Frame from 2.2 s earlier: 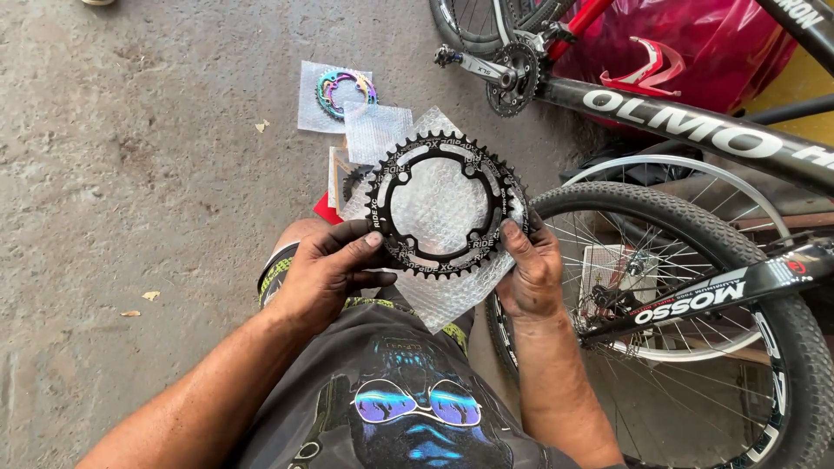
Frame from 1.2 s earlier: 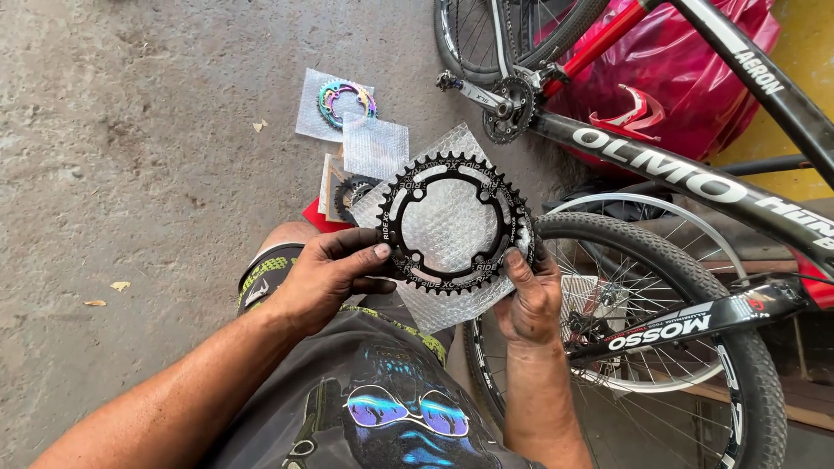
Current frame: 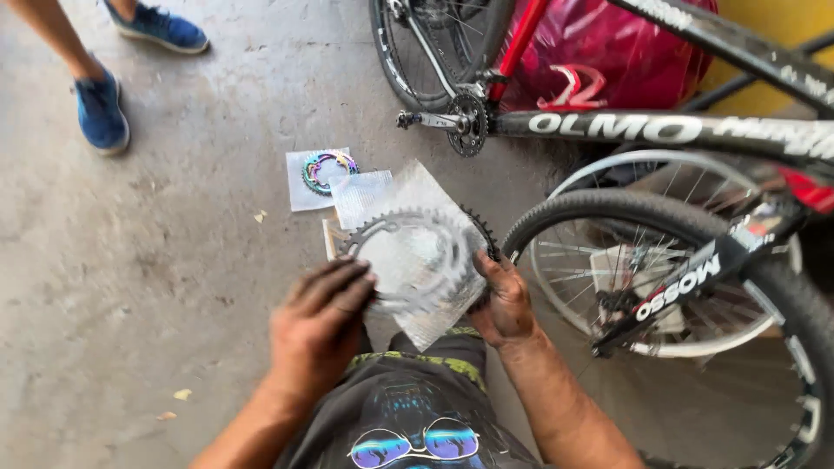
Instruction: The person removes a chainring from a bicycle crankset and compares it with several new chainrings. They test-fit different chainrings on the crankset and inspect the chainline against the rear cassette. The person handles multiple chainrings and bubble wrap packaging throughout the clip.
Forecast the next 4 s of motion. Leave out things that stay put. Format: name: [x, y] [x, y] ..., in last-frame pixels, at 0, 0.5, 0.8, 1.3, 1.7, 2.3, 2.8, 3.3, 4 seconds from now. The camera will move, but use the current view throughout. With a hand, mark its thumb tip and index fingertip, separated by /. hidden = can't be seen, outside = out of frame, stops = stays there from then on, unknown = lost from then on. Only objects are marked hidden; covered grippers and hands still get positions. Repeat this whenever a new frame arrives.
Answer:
black RIDE XC chainring: [407, 258] [423, 262] [397, 252] [266, 271] [288, 287] [323, 302] [350, 291] [404, 263] [409, 243]
black RIDE XC chainring: [480, 237] [490, 252] [463, 238] [418, 248] [411, 240] [413, 246] [362, 293] [408, 263] [411, 244]
bubble wrap bag: [417, 254] [414, 239] [392, 221] [267, 238] [282, 258] [306, 271] [321, 278] [336, 259] [272, 261]
left hand: [365, 296]/[373, 276] [348, 291]/[351, 257] [342, 275]/[317, 232] [219, 270]/[222, 256] [244, 278]/[248, 264] [269, 275]/[276, 279] [326, 273]/[322, 273] [316, 255]/[294, 264] [244, 279]/[237, 286]
right hand: [482, 259]/[466, 243] [477, 276]/[473, 239] [448, 270]/[447, 228] [473, 250]/[438, 234] [477, 232]/[437, 221] [481, 238]/[437, 225] [347, 332]/[355, 279] [418, 258]/[417, 260] [413, 247]/[417, 241]

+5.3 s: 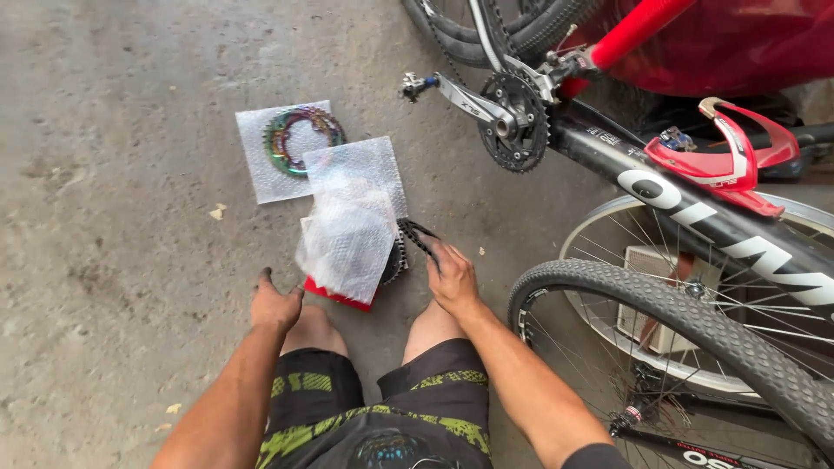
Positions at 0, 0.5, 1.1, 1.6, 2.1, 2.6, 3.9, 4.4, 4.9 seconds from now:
black RIDE XC chainring: [417, 242] [398, 291] [372, 355] [383, 269] [390, 251] stops
black RIDE XC chainring: [421, 236] [412, 272] [401, 313] [494, 327] [470, 317] [535, 435] outside [613, 431] [613, 407]
left hand: [299, 287]/[267, 272] [213, 439]/[211, 429] [331, 402]/[321, 376] [350, 284]/[345, 279] [401, 290]/[390, 291] [474, 460]/[463, 455] outside [358, 262]/[328, 248] [357, 259]/[343, 254]

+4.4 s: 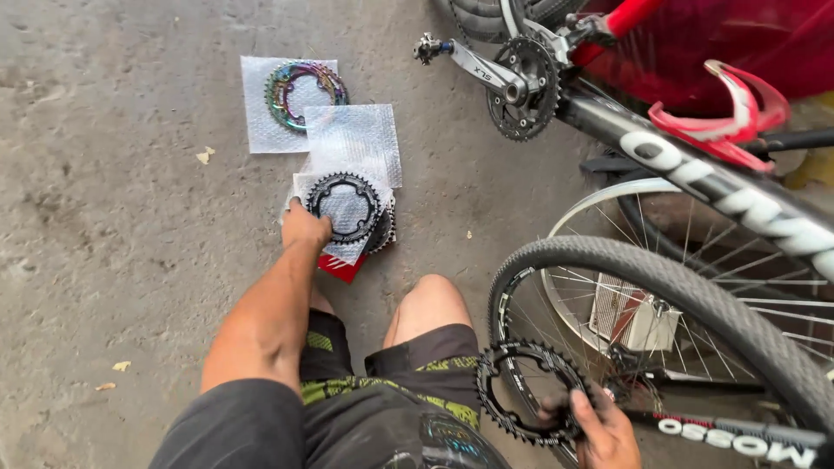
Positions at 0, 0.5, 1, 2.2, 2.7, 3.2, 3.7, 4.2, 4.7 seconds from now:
black RIDE XC chainring: [343, 207] [351, 211] [422, 301] outside outside outside outside outside outside
black RIDE XC chainring: [532, 391] [534, 366] [521, 332] outside [630, 467] outside outside outside outside
left hand: [325, 220]/[298, 203] [323, 220]/[311, 214] [364, 304]/[365, 297] outside outside/[491, 427] outside/[484, 424] outside/[475, 438] outside/[482, 439] outside/[503, 451]
right hand: [582, 398]/[560, 391] [582, 371]/[563, 367] [573, 334]/[548, 315] outside/[748, 460] outside/[739, 427] [751, 468]/[730, 433] [746, 464]/[718, 429] outside/[692, 449] outside

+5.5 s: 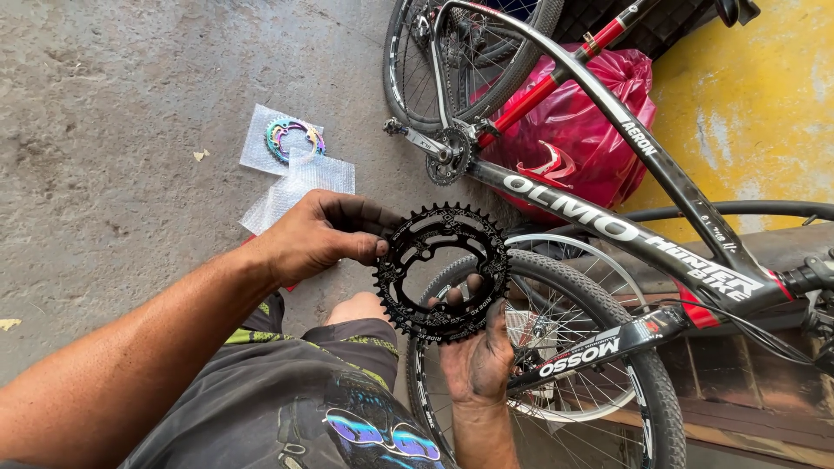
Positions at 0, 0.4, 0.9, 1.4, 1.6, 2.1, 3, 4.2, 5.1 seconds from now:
black RIDE XC chainring: [442, 272] [445, 280] [360, 318] [209, 243] [210, 247] [198, 248] [307, 176] [216, 234] [198, 195]
black RIDE XC chainring: [444, 275] [446, 283] [362, 320] [209, 243] [210, 247] [198, 248] [306, 177] [215, 235] [197, 196]
bubble wrap bag: [280, 207] [280, 207] [280, 207] [280, 207] [280, 207] [280, 207] [280, 207] [304, 225] [197, 187]
bubble wrap bag: [322, 175] [322, 175] [322, 175] [322, 175] [322, 175] [322, 175] [322, 175] [322, 175] [329, 204]
left hand: [378, 252]/[399, 224] [390, 255]/[405, 232] [326, 313]/[321, 303] [210, 252]/[197, 250] [221, 251]/[206, 253] [196, 248]/[194, 251] [287, 173]/[287, 172] [193, 240]/[189, 234] [190, 213]/[175, 200]
right hand: [499, 305]/[489, 277] [506, 309]/[490, 285] [395, 298]/[387, 302] [271, 275]/[271, 264] [230, 281]/[232, 258] [206, 274]/[210, 258] [340, 273]/[352, 266] [330, 245]/[340, 245] [344, 234]/[357, 239]

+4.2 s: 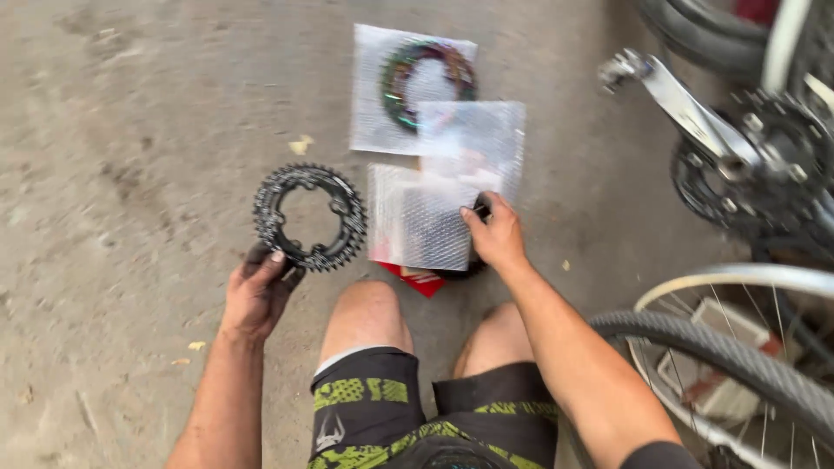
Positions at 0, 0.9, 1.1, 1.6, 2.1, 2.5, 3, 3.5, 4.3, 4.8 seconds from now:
black RIDE XC chainring: [309, 218] [282, 167] stops
black RIDE XC chainring: [309, 219] [282, 169] stops
bubble wrap bag: [421, 218] [279, 155] stops
bubble wrap bag: [472, 146] [459, 144] [448, 156] [312, 243] [300, 309] stops
black oval chainring with white markings: [456, 254] [456, 254] [456, 254] [452, 254] [475, 281] [500, 354] [557, 453] outside outside outside
left hand: [282, 255]/[275, 242] [267, 214]/[244, 194] [383, 207]/[340, 179] [308, 256]/[268, 244] [418, 311]/[408, 284] [445, 412]/[444, 384] outside outside outside outside
right hand: [462, 211]/[476, 203] [480, 166]/[499, 163] [456, 175]/[468, 171] [440, 297]/[442, 275] [527, 288]/[525, 277] [586, 391]/[573, 368] outside outside outside outside

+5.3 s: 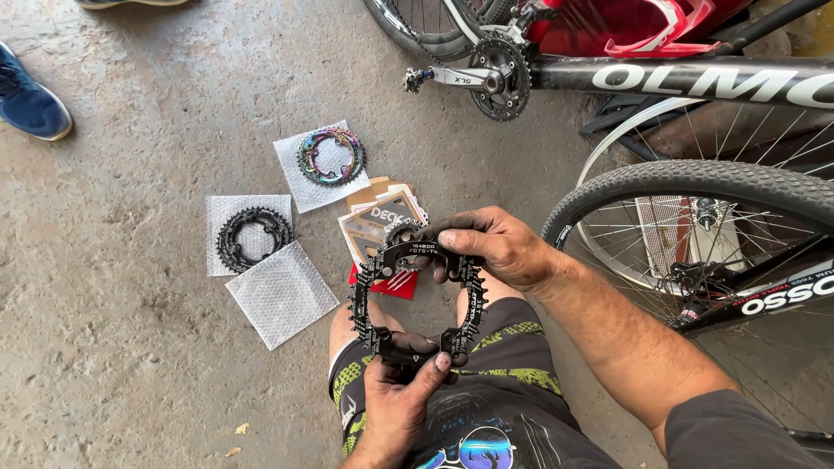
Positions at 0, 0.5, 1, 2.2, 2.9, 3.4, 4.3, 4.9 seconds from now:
black oval chainring with white markings: [417, 304] [420, 296] [443, 273] [414, 254] [384, 272] [454, 144] [469, 127] [467, 128]
left hand: [442, 364]/[431, 351] [443, 357]/[430, 343] [394, 333]/[394, 300] [375, 319]/[369, 280] [359, 303]/[354, 289] [424, 159]/[416, 156] [439, 148]/[434, 139] [438, 151]/[433, 143]
right hand: [450, 244]/[425, 241] [457, 233]/[431, 235] [494, 208]/[476, 223] [488, 231]/[460, 205] [444, 285]/[430, 263] [480, 173]/[483, 175] [488, 151]/[491, 162] [486, 155]/[488, 165]

